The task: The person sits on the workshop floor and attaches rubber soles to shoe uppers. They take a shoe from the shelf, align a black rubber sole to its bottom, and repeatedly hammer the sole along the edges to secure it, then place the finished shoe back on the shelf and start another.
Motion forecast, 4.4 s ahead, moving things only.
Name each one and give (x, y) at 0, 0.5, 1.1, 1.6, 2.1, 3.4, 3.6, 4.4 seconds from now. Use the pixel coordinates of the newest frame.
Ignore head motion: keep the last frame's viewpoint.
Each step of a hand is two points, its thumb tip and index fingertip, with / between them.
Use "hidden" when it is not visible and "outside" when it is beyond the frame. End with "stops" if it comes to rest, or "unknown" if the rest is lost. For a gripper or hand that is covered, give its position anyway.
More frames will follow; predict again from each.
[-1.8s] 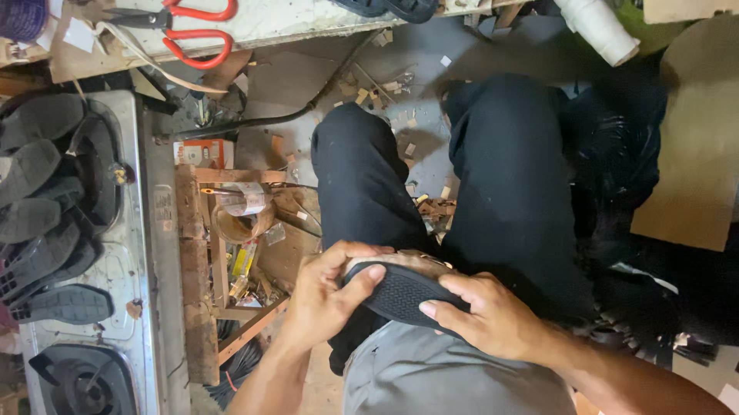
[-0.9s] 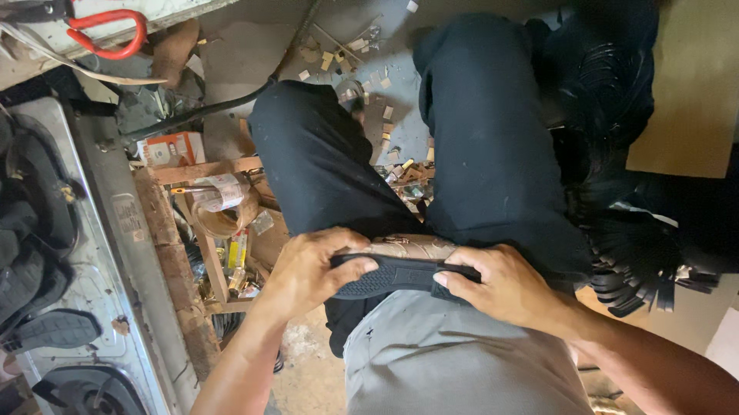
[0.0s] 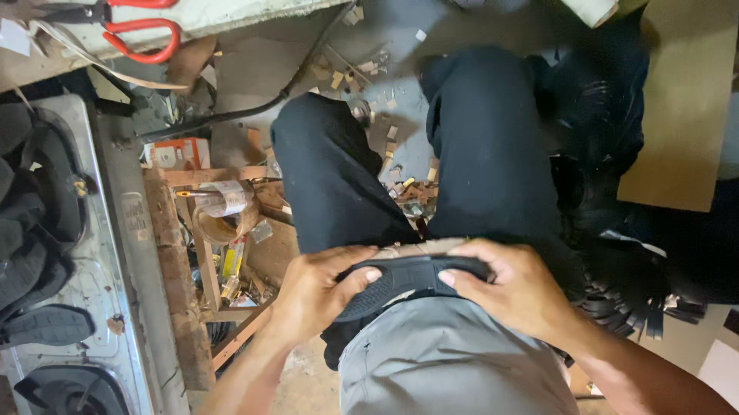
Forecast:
beige shoe on a last: (413, 249) (410, 155) (414, 128) (416, 150) (392, 188) (381, 258) stops
black rubber sole: (410, 278) (428, 209) (419, 185) (421, 205) (416, 234) (370, 284) (378, 290) (383, 297)
left hand: (374, 275)/(371, 250) (405, 221)/(398, 198) (411, 150)/(399, 136) (418, 185)/(409, 121) (399, 216)/(370, 170) (375, 301)/(370, 270) (371, 296)/(365, 274) (374, 304)/(365, 291)
right hand: (448, 279)/(451, 256) (445, 175)/(451, 149) (438, 167)/(441, 141) (445, 192)/(451, 168) (430, 232)/(440, 205) (391, 291)/(398, 273) (400, 293)/(409, 276) (401, 289)/(420, 282)

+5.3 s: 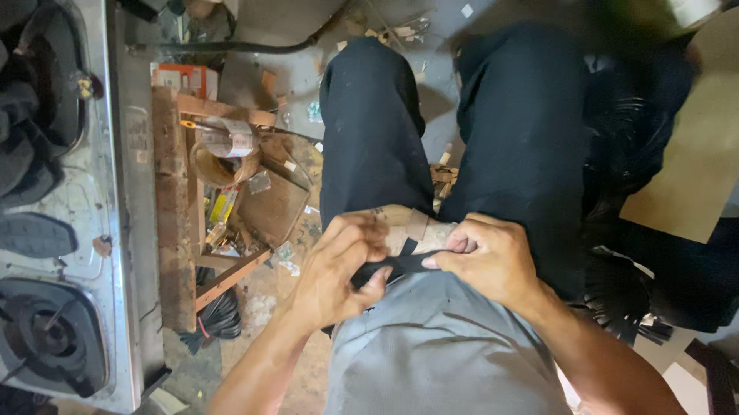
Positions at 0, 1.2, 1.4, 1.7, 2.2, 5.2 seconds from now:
beige shoe on a last: (406, 233) (439, 272) (442, 270) (446, 246) (414, 215) (399, 201)
black rubber sole: (402, 265) (441, 295) (441, 291) (458, 259) hidden hidden
left hand: (384, 275)/(381, 257) (425, 311)/(452, 252) (426, 311)/(449, 252) (432, 286)/(447, 234) (412, 234)/(434, 198) (386, 98)/(406, 59)
right hand: (429, 261)/(451, 250) (470, 292)/(484, 282) (470, 292)/(478, 272) (453, 263)/(453, 231) (415, 206)/(422, 160) (588, 64)/(551, 24)

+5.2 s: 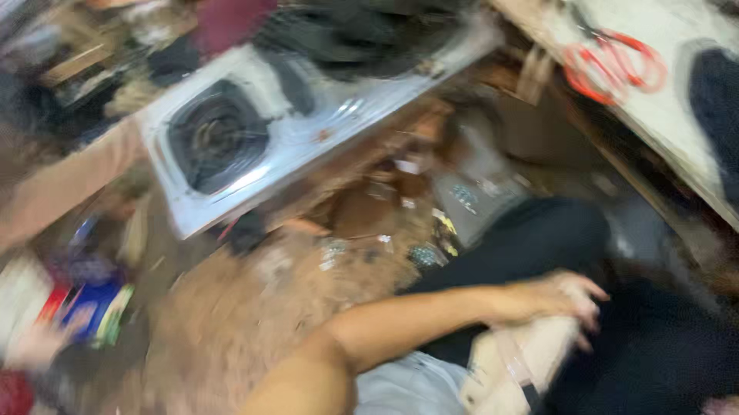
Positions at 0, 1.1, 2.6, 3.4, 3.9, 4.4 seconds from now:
beige shoe on a last: (520, 363) (543, 399) outside outside outside outside
left hand: (595, 308)/(620, 297) (610, 364)/(590, 347) outside outside outside outside
right hand: outside outside/(587, 413) outside outside outside outside

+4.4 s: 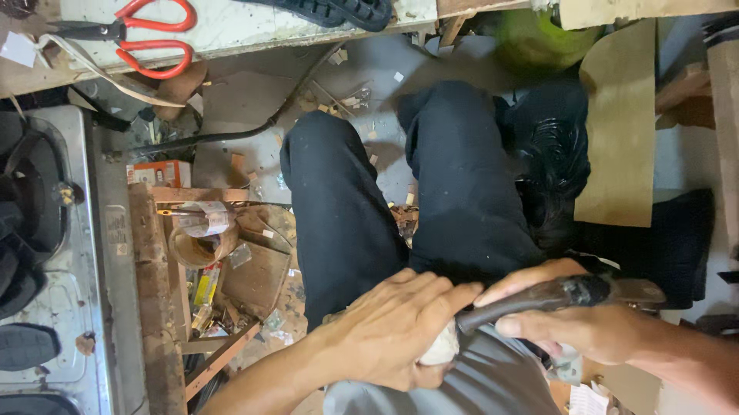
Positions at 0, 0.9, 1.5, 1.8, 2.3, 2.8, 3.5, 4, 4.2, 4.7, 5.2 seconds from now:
beige shoe on a last: (436, 344) (395, 204) (398, 197) (398, 201) (409, 206) (409, 216) (392, 206) (402, 202) (403, 204) (399, 218) (401, 218)
black rubber sole: hidden (423, 203) (424, 193) (425, 191) (438, 187) (435, 213) (418, 198) (425, 196) (429, 198) (425, 214) (425, 211)
hammer with white wrapped handle: (557, 302) (517, 304) (493, 257) (477, 214) (498, 208) (497, 228) (505, 215) (502, 194) (500, 191) (509, 226) (506, 232)
left hand: (443, 360)/(470, 283) (383, 208)/(426, 214) (391, 212)/(427, 223) (391, 215)/(430, 227) (413, 229)/(429, 221) (405, 177)/(402, 164) (388, 177)/(382, 153) (407, 174)/(404, 154) (408, 179)/(407, 161) (402, 178)/(400, 160) (404, 184)/(401, 163)
right hand: (508, 324)/(484, 300) (470, 298)/(470, 259) (459, 250)/(461, 235) (453, 200)/(450, 193) (478, 193)/(471, 200) (479, 213)/(458, 208) (471, 204)/(455, 201) (461, 200)/(448, 196) (470, 192)/(453, 190) (467, 220)/(454, 217) (457, 238)/(445, 230)

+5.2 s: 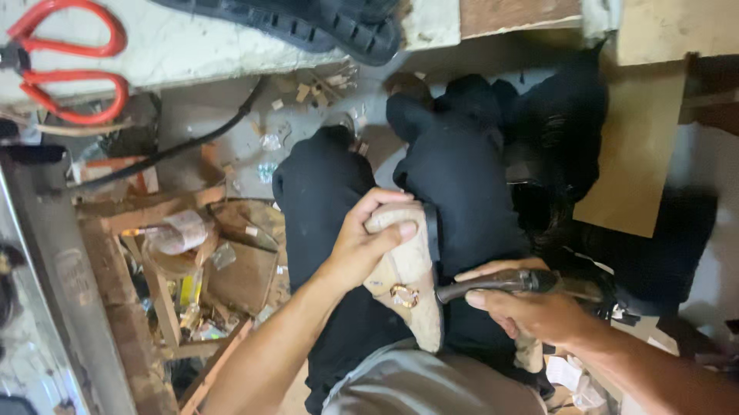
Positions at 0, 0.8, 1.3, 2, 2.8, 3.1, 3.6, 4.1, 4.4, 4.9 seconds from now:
beige shoe on a last: (409, 274) (393, 271) (411, 394) (396, 270) (413, 248) (415, 253) (414, 253) (410, 273) (387, 242) (396, 201)
black rubber sole: (436, 267) (426, 271) (454, 397) (427, 260) (443, 245) (445, 250) (443, 250) (444, 272) (411, 256) (404, 215)
hammer with white wrapped handle: (525, 293) (516, 258) (560, 351) (485, 391) (534, 319) (531, 314) (515, 308) (512, 312) (485, 302) outside
left hand: (412, 233)/(408, 205) (405, 291)/(392, 233) outside/(418, 372) (382, 292)/(418, 284) (420, 288)/(425, 263) (425, 296)/(428, 277) (424, 294)/(430, 273) (412, 324)/(415, 271) (361, 313)/(333, 241) (334, 234)/(336, 205)
right hand: (471, 296)/(456, 278) (490, 262)/(459, 242) (504, 375)/(477, 323) (479, 382)/(448, 336) (502, 318)/(488, 301) (485, 312)/(477, 296) (474, 297)/(470, 285) (482, 301)/(471, 274) (473, 337)/(478, 285) (583, 407)/(563, 347)

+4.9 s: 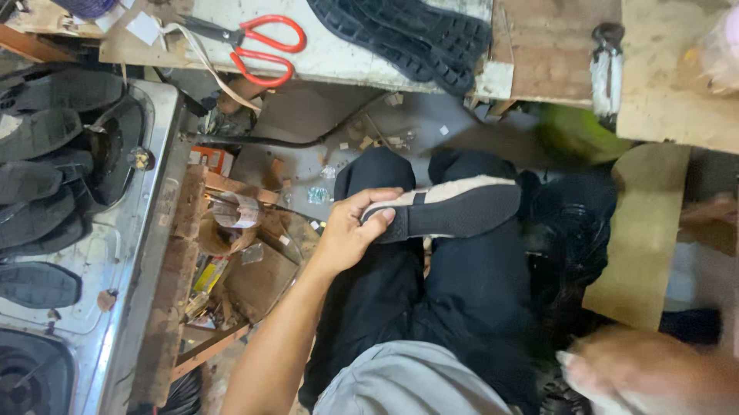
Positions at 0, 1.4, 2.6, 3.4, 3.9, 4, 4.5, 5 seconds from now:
hammer with white wrapped handle: (600, 386) (499, 254) (632, 294) (598, 342) (540, 295) (601, 378) (480, 273) (503, 250)
left hand: (388, 215)/(394, 196) (424, 236)/(422, 180) (442, 243)/(458, 171) (441, 236)/(446, 178) (432, 237)/(427, 186) (430, 234)/(424, 189) (434, 231)/(425, 187) (432, 237)/(430, 185)
right hand: (573, 380)/(560, 319) (489, 275)/(498, 258) (573, 309)/(592, 274) (527, 317)/(531, 312) (510, 310)/(514, 295) (526, 341)/(527, 332) (483, 289)/(494, 278) (493, 282)/(499, 271)

